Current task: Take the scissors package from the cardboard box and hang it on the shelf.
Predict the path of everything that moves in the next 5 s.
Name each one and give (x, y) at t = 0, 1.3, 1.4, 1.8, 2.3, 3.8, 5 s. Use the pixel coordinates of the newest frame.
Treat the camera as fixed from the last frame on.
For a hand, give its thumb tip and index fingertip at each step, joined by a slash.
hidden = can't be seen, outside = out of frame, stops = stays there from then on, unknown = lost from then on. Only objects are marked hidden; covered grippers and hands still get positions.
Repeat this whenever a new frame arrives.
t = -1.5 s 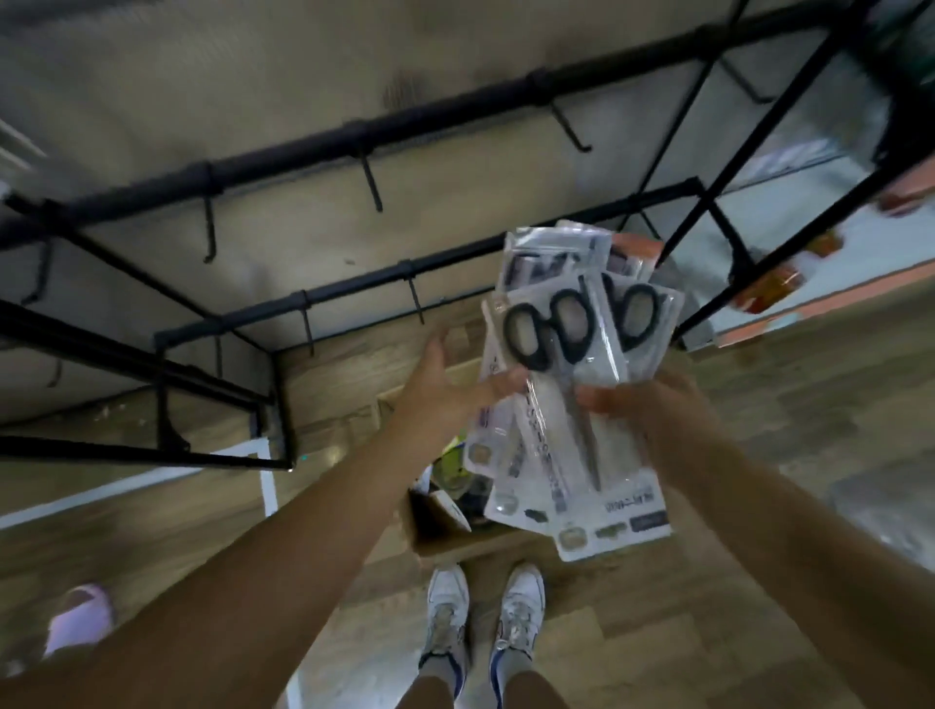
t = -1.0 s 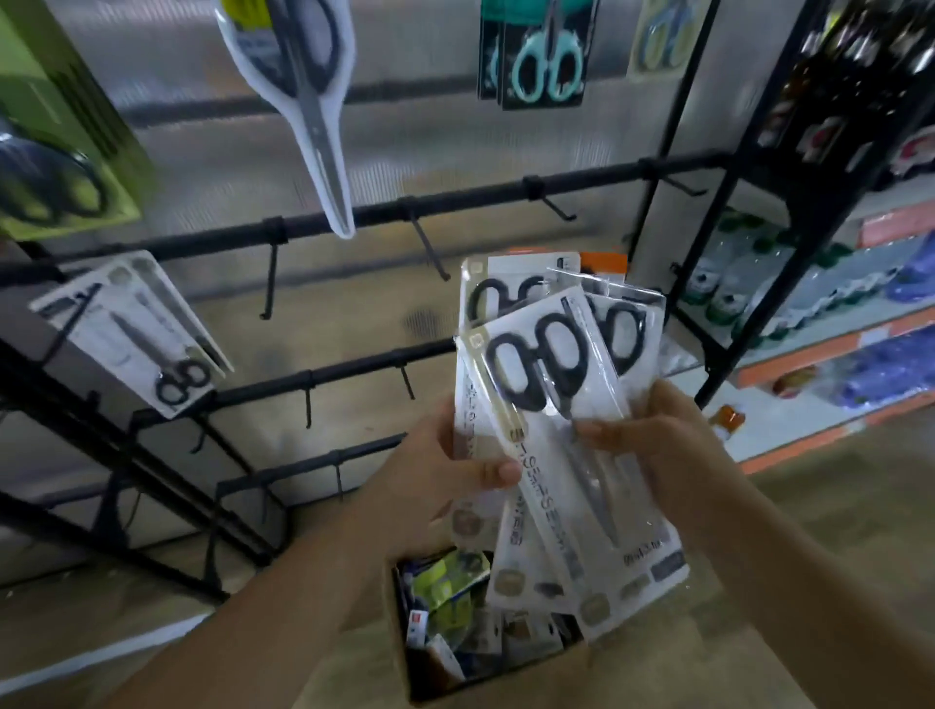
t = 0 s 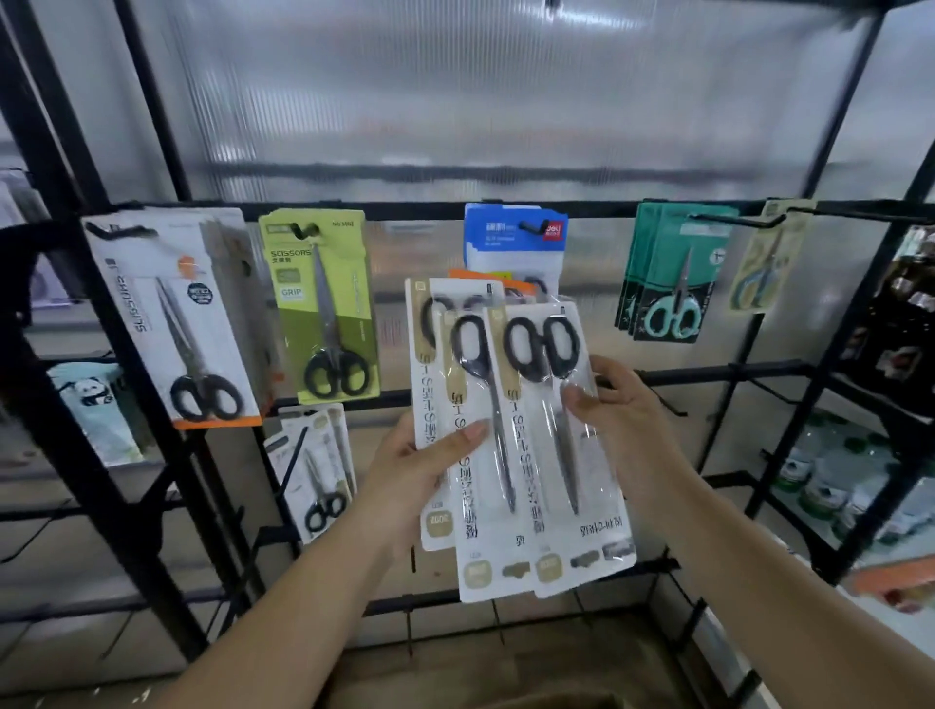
white and gold scissors package: (562, 439) (519, 456) (522, 458) (565, 476) (546, 466) (511, 521) (299, 590)
white and gold scissors package: (485, 460) hidden hidden (473, 507) (477, 574) (374, 581) (161, 653)
white and gold scissors package: (432, 417) hidden hidden hidden (402, 535) hidden hidden
white and orange scissors package: (489, 282) (486, 287) (488, 290) (469, 318) (475, 368) (379, 430) (178, 479)
left hand: (486, 434)/(481, 406) (477, 442)/(479, 406) (476, 446)/(478, 414) (443, 443)/(420, 423) (447, 495)/(447, 463) (352, 547)/(353, 522) (134, 617)/(144, 606)
right hand: (555, 390)/(560, 363) (530, 409)/(532, 419) (530, 412)/(527, 421) (552, 428)/(545, 418) (518, 418)/(536, 354) (526, 476)/(522, 458) (312, 533)/(311, 519)

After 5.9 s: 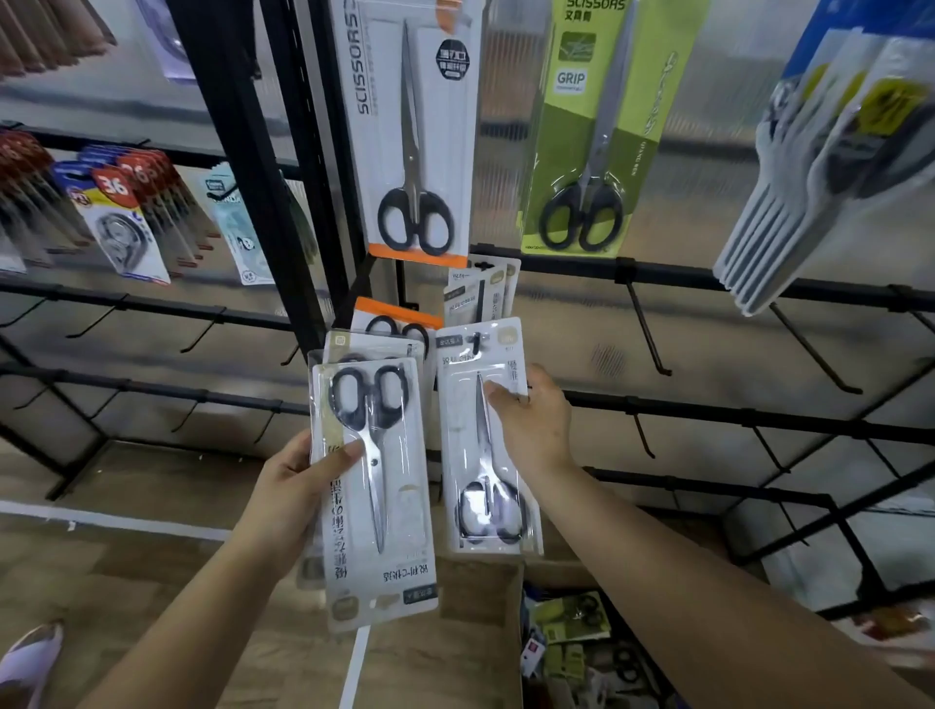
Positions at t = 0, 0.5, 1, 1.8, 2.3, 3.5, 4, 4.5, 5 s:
white and gold scissors package: (486, 439) (494, 370) (497, 318) stops
white and gold scissors package: (375, 490) (386, 486) (428, 525) (636, 591) (655, 524) (580, 449) (587, 422) (607, 427) (475, 436)
white and gold scissors package: hidden hidden hidden (500, 601) (524, 584) (480, 533) (480, 524) (383, 490) (378, 484)
white and orange scissors package: (397, 325) (408, 333) (425, 359) (540, 391) (566, 378) (473, 341) (448, 329) (372, 332) (373, 323)
left hand: (358, 449)/(364, 430) (372, 449)/(375, 432) (406, 477)/(402, 456) (493, 525)/(496, 503) (516, 515)/(515, 482) (460, 476)/(459, 451) (456, 458)/(453, 435) (372, 469)/(370, 464) (366, 461)/(361, 452)
right hand: (489, 382)/(490, 370) (504, 320)/(507, 311) (466, 411)/(467, 437) (595, 512)/(586, 494) (613, 461)/(581, 413) (704, 390)/(698, 370) (667, 371)/(658, 356) (636, 386)/(637, 362) (483, 378)/(485, 341)

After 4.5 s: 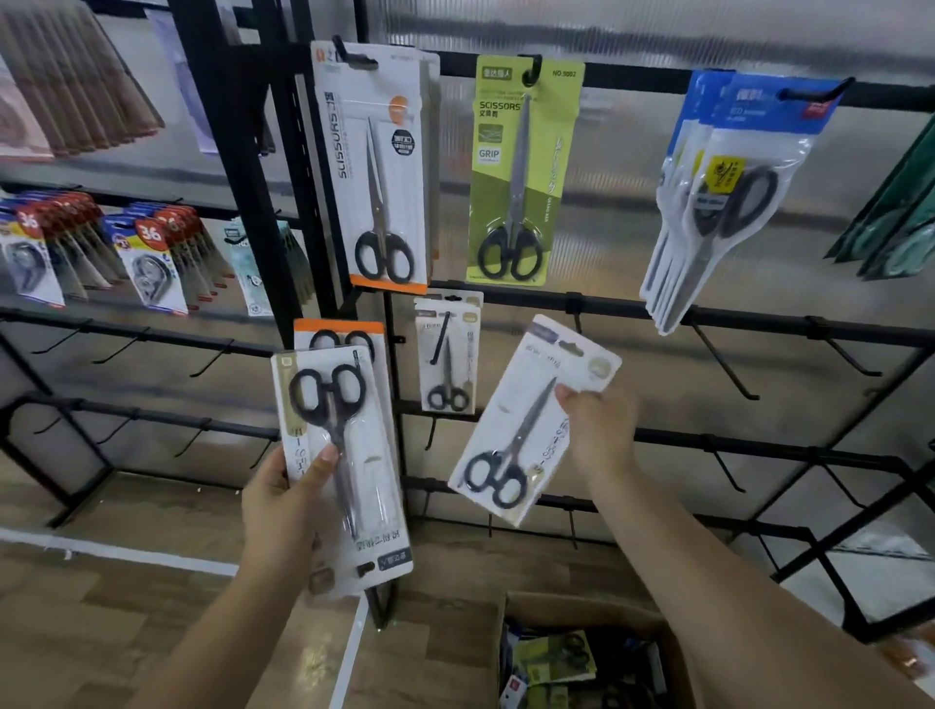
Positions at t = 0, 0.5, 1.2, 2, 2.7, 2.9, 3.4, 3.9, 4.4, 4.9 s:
white and gold scissors package: (533, 421) (429, 432) (437, 430) (456, 369) (450, 349) stops
white and gold scissors package: (343, 468) (324, 443) (340, 379) (366, 389) (527, 438) (595, 437) (649, 387) (785, 412) (910, 439) (601, 446)
white and orange scissors package: (340, 339) (344, 334) (373, 316) (389, 322) (432, 411) (480, 445) (505, 381) (609, 393) (650, 420) (448, 454)
left hand: (335, 449)/(335, 446) (332, 444)/(329, 439) (355, 418)/(358, 408) (372, 424)/(371, 413) (413, 420)/(418, 423) (457, 406)/(465, 412) (484, 395)/(476, 390) (598, 408)/(589, 402) (634, 426)/(625, 425) (432, 462)/(427, 465)
right hand: (561, 389)/(562, 370) (439, 386)/(443, 356) (437, 400)/(446, 355) (448, 364)/(474, 302) (516, 410)/(517, 376) (542, 377)/(528, 326) (630, 346)/(659, 289) (721, 427)/(729, 406) (873, 445)/(886, 427) (594, 440)/(590, 423)

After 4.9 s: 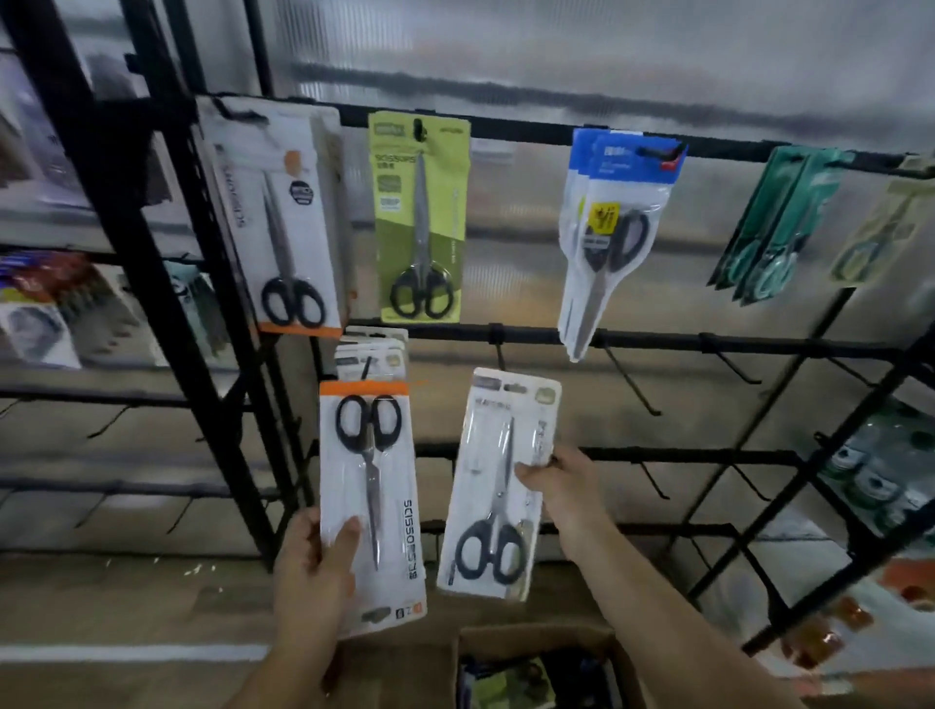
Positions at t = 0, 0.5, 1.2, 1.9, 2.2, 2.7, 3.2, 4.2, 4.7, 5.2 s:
white and gold scissors package: (500, 485) (376, 497) (394, 425) (371, 423) stops
white and orange scissors package: (371, 500) (263, 496) (290, 479) (329, 527) (393, 469) (356, 379) (252, 244) (307, 223) (275, 247) (275, 247)
left hand: (355, 510)/(349, 514) (247, 513)/(240, 522) (269, 495)/(263, 501) (312, 549)/(306, 527) (331, 497)/(328, 484) (287, 339)/(283, 324) (202, 79)/(191, 96) (247, 184)/(249, 215) (356, 465)/(351, 447) (455, 665)/(446, 661)
right hand: (517, 469)/(512, 453) (384, 475)/(376, 449) (397, 441)/(397, 446) (376, 447)/(380, 430) (454, 406)/(453, 391) (468, 449)/(468, 436) (492, 426)/(479, 421) (490, 456)/(470, 458) (513, 565)/(502, 568) outside

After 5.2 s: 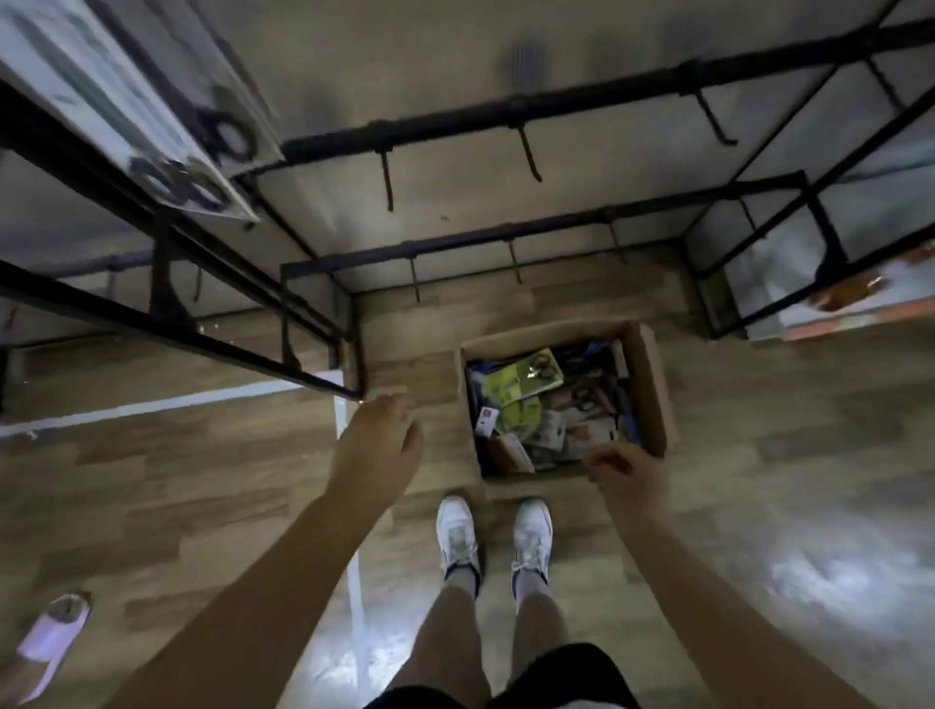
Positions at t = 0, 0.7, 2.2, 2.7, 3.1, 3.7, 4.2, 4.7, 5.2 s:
cream scissors package: hidden hidden (577, 363) (578, 386) (594, 389) (700, 343) (891, 148) hidden hidden
bunch of blue and white scissors packages: hidden (627, 423) (625, 383) (619, 368) (649, 353) (855, 161) hidden hidden hidden
left hand: (416, 418)/(411, 410) (540, 403)/(532, 375) (542, 397)/(534, 378) (561, 404)/(560, 389) (597, 392)/(580, 359) (729, 404)/(717, 325) outside/(917, 70) unknown
right hand: (584, 468)/(573, 465) (568, 425)/(576, 430) (589, 360)/(597, 370) (599, 371)/(617, 370) (621, 365)/(643, 355) (783, 254)/(779, 210) unknown

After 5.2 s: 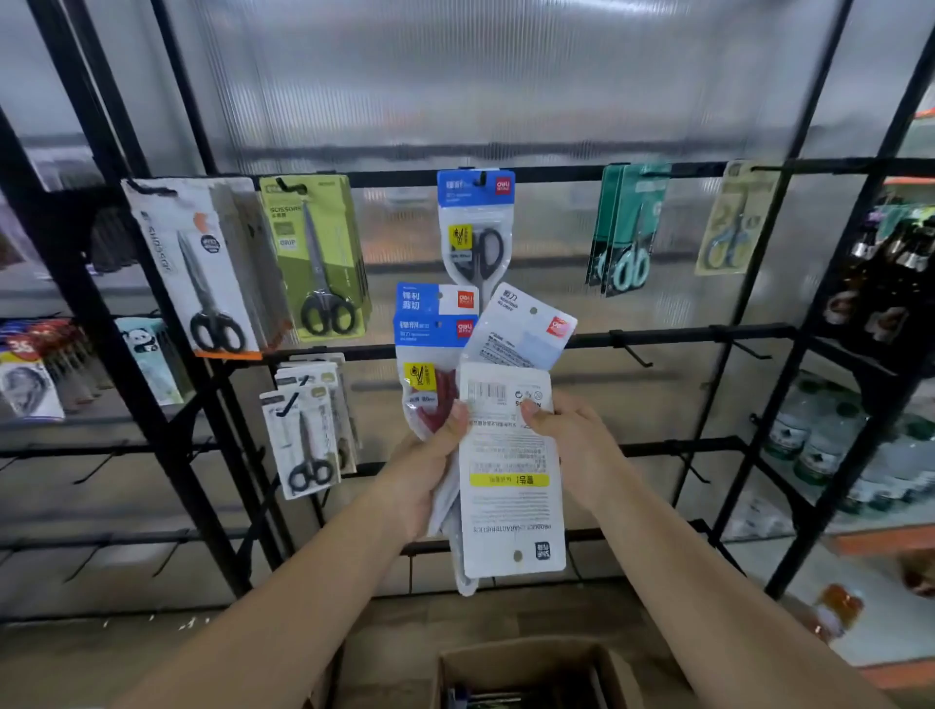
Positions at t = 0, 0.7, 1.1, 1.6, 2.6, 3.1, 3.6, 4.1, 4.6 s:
cream scissors package: (510, 468) (490, 394) (449, 401) (408, 410) (507, 514) (624, 452) (752, 438) (777, 402) (747, 391)
bunch of blue and white scissors packages: (467, 365) (415, 378) (355, 381) (253, 418) (294, 468) (437, 399) (582, 390) (631, 386) (633, 379)
left hand: (474, 407)/(499, 413) (434, 396)/(452, 399) (414, 442)/(423, 434) (295, 456)/(295, 453) (328, 512)/(318, 513) (470, 464)/(460, 462) (614, 446)/(600, 431) (656, 435)/(649, 425) (668, 428)/(650, 420)
right hand: (517, 405)/(509, 399) (482, 432)/(471, 405) (486, 407)/(507, 373) (416, 460)/(418, 395) (502, 555)/(513, 506) (624, 501)/(638, 446) (768, 467)/(768, 415) (801, 415)/(820, 383) (770, 403)/(781, 375)

